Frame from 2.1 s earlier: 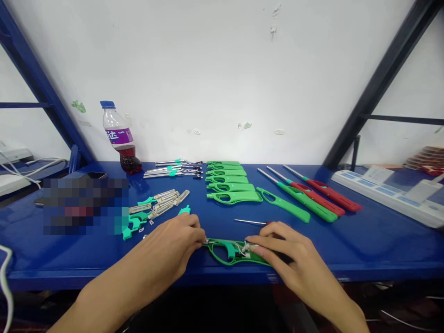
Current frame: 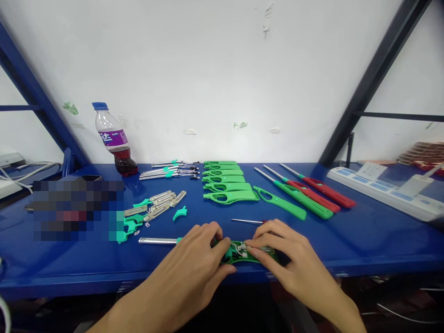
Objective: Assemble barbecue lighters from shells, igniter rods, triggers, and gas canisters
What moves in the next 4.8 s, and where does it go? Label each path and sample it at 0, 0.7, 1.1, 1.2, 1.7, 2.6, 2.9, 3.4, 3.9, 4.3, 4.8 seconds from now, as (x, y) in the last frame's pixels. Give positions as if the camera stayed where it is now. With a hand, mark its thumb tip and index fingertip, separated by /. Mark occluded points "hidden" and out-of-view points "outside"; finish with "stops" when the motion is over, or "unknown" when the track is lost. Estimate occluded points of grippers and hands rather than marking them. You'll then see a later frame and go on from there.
left hand: (226, 265)/(228, 257) (227, 262)/(232, 251) (227, 260)/(234, 253) (227, 260)/(235, 254) (221, 258)/(237, 258) (223, 259)/(232, 261) (224, 259)/(235, 258) (227, 258)/(237, 256) (222, 257)/(237, 257) (223, 258)/(238, 258) (229, 260)/(240, 241)
right hand: (251, 248)/(246, 253) (251, 246)/(246, 253) (250, 247)/(244, 252) (249, 246)/(244, 252) (250, 246)/(244, 252) (257, 236)/(253, 248) (266, 226)/(257, 223) (259, 233)/(257, 238) (259, 234)/(254, 241) (260, 233)/(255, 241) (259, 232)/(256, 238)

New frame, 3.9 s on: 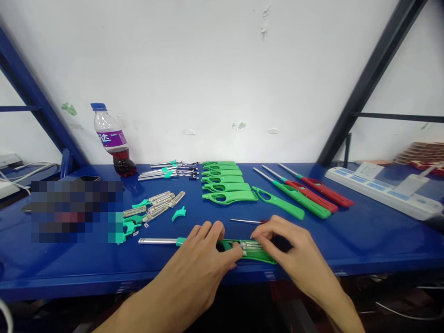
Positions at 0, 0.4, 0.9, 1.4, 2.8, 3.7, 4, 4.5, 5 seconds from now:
green barbecue lighter: (243, 253) (243, 252) (238, 250) (236, 252) (230, 253) stops
green lighter shell cover: (278, 203) (278, 203) (278, 203) (278, 203) hidden (242, 249) stops
left hand: (221, 257)/(236, 257) (222, 258)/(236, 258) (228, 261)/(238, 241) (218, 251)/(230, 223) (188, 223)/(196, 219) (199, 245)/(209, 246) (201, 242)/(208, 247) (199, 241)/(203, 252) (198, 240)/(199, 254)
right hand: (258, 234)/(253, 241) (258, 233)/(254, 241) (257, 232)/(255, 238) (259, 230)/(257, 232) unknown

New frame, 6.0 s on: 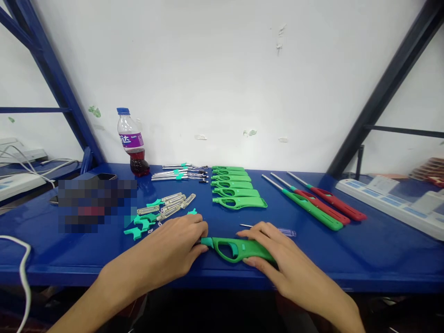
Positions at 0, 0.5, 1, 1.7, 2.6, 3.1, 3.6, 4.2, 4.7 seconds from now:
green barbecue lighter: (241, 251) (247, 242) (252, 246) (232, 239) (228, 243) stops
small screwdriver with clear purple handle: (279, 231) (279, 231) (279, 231) (279, 231) (279, 231) (279, 231) (279, 231) (275, 231) (292, 224)
left hand: (203, 242)/(200, 248) (212, 226)/(219, 229) (216, 227)/(229, 236) (194, 240)/(208, 236) (161, 212)/(160, 221) (163, 208)/(164, 215) (161, 212)/(163, 217) (160, 206)/(159, 214) (205, 207)/(213, 210)
right hand: (248, 257)/(238, 240) (251, 257)/(240, 230) (255, 257)/(243, 230) (257, 246)/(247, 234) (254, 253)/(240, 246) (253, 253)/(240, 246) (253, 254)/(243, 244) (272, 229)/(271, 223) (285, 224)/(289, 216)

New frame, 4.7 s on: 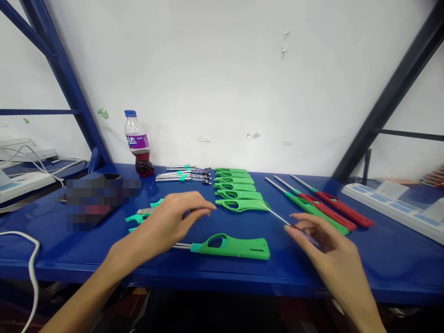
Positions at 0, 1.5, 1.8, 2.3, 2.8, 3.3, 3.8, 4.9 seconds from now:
small screwdriver with clear purple handle: (296, 228) (311, 234) (311, 235) (301, 217) (282, 218) (276, 214) (277, 216) (281, 218)
left hand: (208, 209)/(216, 212) (258, 246)/(268, 250) (259, 248)/(269, 251) (265, 242)/(279, 225) (261, 247)/(271, 241) (257, 254)/(265, 249) (250, 254)/(268, 250) (255, 254)/(267, 255)
right hand: (288, 228)/(293, 220) (312, 226)/(327, 211) (312, 231)/(331, 217) (293, 217)/(312, 188) (272, 219)/(273, 196) (259, 218)/(264, 196) (270, 213)/(269, 192) (270, 218)/(276, 199)

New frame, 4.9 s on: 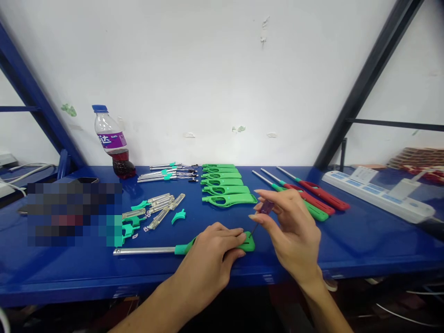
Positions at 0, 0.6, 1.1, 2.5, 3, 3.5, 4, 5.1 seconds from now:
green barbecue lighter: (212, 243) (212, 243) (212, 243) (212, 244) (212, 244) (212, 243) (212, 243) (237, 245)
small screwdriver with clear purple handle: (263, 212) (258, 215) (261, 213) (260, 216) (258, 218) (261, 213) (263, 213) (256, 226)
left hand: (242, 248)/(254, 248) (243, 248)/(254, 251) (243, 248)/(254, 250) (242, 247)/(253, 250) (242, 249)/(253, 251) (242, 248)/(254, 249) (242, 248)/(254, 242) (212, 249)/(246, 210)
right hand: (254, 212)/(257, 193) (261, 212)/(252, 192) (255, 213)/(253, 198) (263, 212)/(258, 190) (261, 215)/(255, 196) (257, 215)/(253, 198) (255, 211)/(253, 203) (262, 243)/(259, 238)

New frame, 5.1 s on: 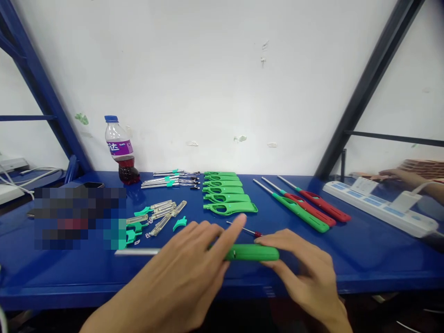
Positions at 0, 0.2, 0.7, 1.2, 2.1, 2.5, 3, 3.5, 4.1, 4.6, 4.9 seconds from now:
green barbecue lighter: hidden (230, 244) (228, 280) hidden (271, 235) (310, 220) (308, 227) stops
small screwdriver with clear purple handle: (255, 234) (255, 234) (255, 234) (255, 234) (255, 234) (255, 234) (255, 234) (291, 241) (263, 204) stops
green lighter shell half: (232, 207) (232, 207) (232, 207) (232, 207) (232, 207) (232, 207) (234, 208) (236, 207) (233, 245) (229, 246) (228, 247)
green lighter shell cover: hidden hidden hidden hidden hidden hidden (233, 200) (234, 200) (233, 211) stops
left hand: (213, 257)/(247, 219) (185, 233)/(212, 224) (197, 245)/(215, 241) (217, 238)/(250, 225) (211, 248)/(248, 222) (214, 237)/(227, 226) (213, 214)/(217, 214) (212, 207)/(215, 211) (196, 196)/(195, 191) (174, 189)/(174, 182) (175, 192)/(176, 184)
right hand: (262, 253)/(259, 247) (271, 255)/(270, 251) (254, 311)/(224, 281) (266, 271)/(252, 241) (277, 249)/(272, 232) (309, 242)/(300, 225) (281, 239)/(276, 226) (293, 247)/(284, 243) (249, 226)/(234, 214) (241, 232)/(236, 226) (240, 232)/(238, 235)

